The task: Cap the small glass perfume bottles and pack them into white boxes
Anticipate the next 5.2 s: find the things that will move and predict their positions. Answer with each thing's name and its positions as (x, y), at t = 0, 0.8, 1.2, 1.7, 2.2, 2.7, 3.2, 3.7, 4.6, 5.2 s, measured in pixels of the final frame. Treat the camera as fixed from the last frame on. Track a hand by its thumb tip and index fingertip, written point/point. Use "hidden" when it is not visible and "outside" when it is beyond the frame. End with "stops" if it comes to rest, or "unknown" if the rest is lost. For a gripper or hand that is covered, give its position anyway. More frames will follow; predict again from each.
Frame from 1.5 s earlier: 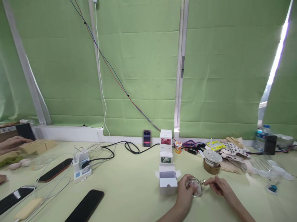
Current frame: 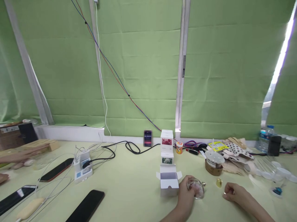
gold bottle cap: (219, 183) (219, 183) (219, 183) (219, 183) (219, 183) (219, 183) (219, 183) (215, 177) (203, 182) (201, 179)
small gold spray nozzle: (225, 194) (205, 184) (206, 185) (206, 187) (207, 185) (207, 187) (207, 185) (207, 185) hidden hidden
right hand: (224, 193)/(229, 195) (207, 186)/(206, 184) (206, 185)/(206, 186) (206, 182)/(210, 194) (211, 179)/(208, 187) (207, 183)/(209, 191) (220, 175)/(219, 183) (214, 177)/(213, 173) (205, 183)/(201, 176) (202, 181)/(199, 173)

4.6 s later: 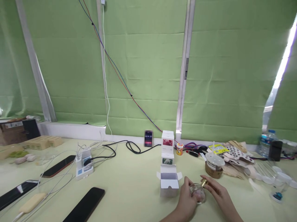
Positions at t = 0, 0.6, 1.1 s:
right hand: (205, 185)/(201, 177) (203, 183)/(200, 174) (206, 184)/(204, 170)

